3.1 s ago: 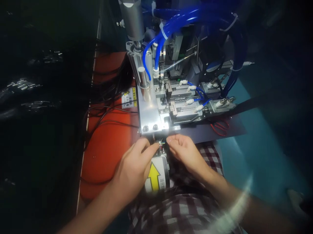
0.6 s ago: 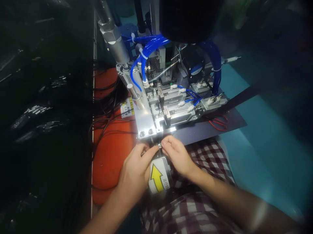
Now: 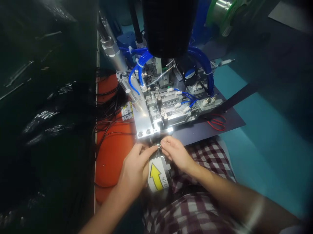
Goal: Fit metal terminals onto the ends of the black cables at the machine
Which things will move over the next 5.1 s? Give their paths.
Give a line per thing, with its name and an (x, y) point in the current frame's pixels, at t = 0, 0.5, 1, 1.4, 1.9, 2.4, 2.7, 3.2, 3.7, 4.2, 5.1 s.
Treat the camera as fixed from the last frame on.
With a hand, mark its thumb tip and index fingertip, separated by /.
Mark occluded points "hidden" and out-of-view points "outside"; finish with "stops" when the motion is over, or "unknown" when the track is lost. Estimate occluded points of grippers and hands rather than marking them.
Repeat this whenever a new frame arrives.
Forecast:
black cable with stripped wire ends: (107, 187) (106, 187) (126, 165) (124, 156) (122, 156) (123, 156) (124, 156) (122, 157) (118, 135) (116, 142) (116, 142)
left hand: (147, 154)/(156, 147) (147, 153)/(154, 148) (129, 168)/(135, 158) (117, 166)/(131, 151) (117, 173)/(130, 153) (117, 173)/(130, 153) (117, 173)/(130, 153) (119, 172)/(131, 153) (117, 144)/(128, 135) (102, 202)/(108, 193) (109, 194)/(119, 178)
right hand: (160, 140)/(165, 148) (160, 140)/(164, 148) (159, 141)/(164, 149) (159, 142)/(165, 149) (159, 142)/(164, 150) (158, 143)/(166, 149) (160, 142)/(165, 150) (196, 159)/(202, 168) (196, 175)/(202, 182) (191, 201)/(201, 203) (151, 228)/(143, 233)

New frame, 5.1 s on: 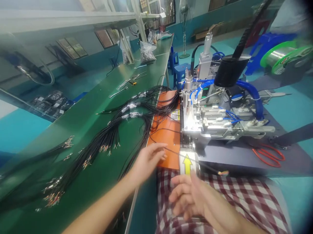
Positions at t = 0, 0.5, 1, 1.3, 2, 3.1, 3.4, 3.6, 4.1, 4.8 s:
black cable with stripped wire ends: (164, 148) (161, 154) (159, 155) (163, 150) (162, 149) (164, 144) (164, 144) (164, 144) (163, 144) (161, 146)
left hand: (162, 151)/(166, 148) (162, 159)/(163, 157) (191, 154)/(194, 156) (202, 155)/(202, 159) (201, 151)/(196, 153) (196, 146)/(195, 149) (197, 146)/(195, 149) (196, 146)/(195, 149) (197, 146)/(196, 148) (195, 146)/(193, 148)
right hand: (188, 173)/(177, 184) (207, 176)/(202, 178) (209, 147)/(204, 155) (204, 148)/(207, 154) (202, 147)/(203, 152) (201, 144)/(202, 151) (198, 145)/(200, 152) (197, 147)/(199, 155) (198, 145)/(198, 152) (195, 151)/(196, 156)

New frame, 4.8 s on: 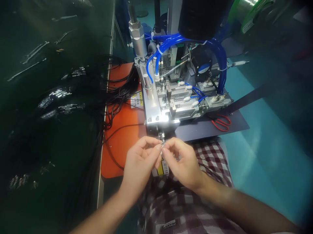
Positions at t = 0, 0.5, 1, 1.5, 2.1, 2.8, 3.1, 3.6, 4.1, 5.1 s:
left hand: (163, 145)/(161, 147) (165, 145)/(163, 151) (166, 146)/(163, 152) (167, 147)/(164, 153) (172, 155)/(167, 159) (167, 148)/(162, 152) (166, 148)/(164, 151) (169, 152)/(166, 155) stops
right hand: (164, 149)/(166, 155) (166, 141)/(169, 148) (165, 145)/(169, 151) (167, 146)/(169, 150) (167, 149)/(171, 153) (166, 146)/(168, 148) (168, 141)/(170, 148) (168, 144)/(171, 149) (169, 144)/(172, 151) (171, 148)/(173, 153)

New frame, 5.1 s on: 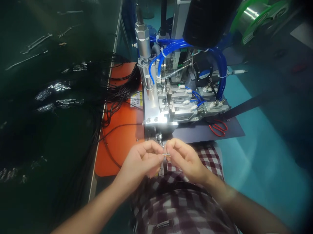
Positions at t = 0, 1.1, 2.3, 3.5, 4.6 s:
left hand: (165, 156)/(163, 157) (161, 146)/(159, 153) (161, 146)/(159, 153) (159, 140)/(164, 139) (152, 141)/(160, 138)
right hand: (167, 149)/(169, 155) (162, 146)/(164, 148) (162, 145)/(164, 150) (165, 135)/(168, 143) (163, 135)/(165, 140)

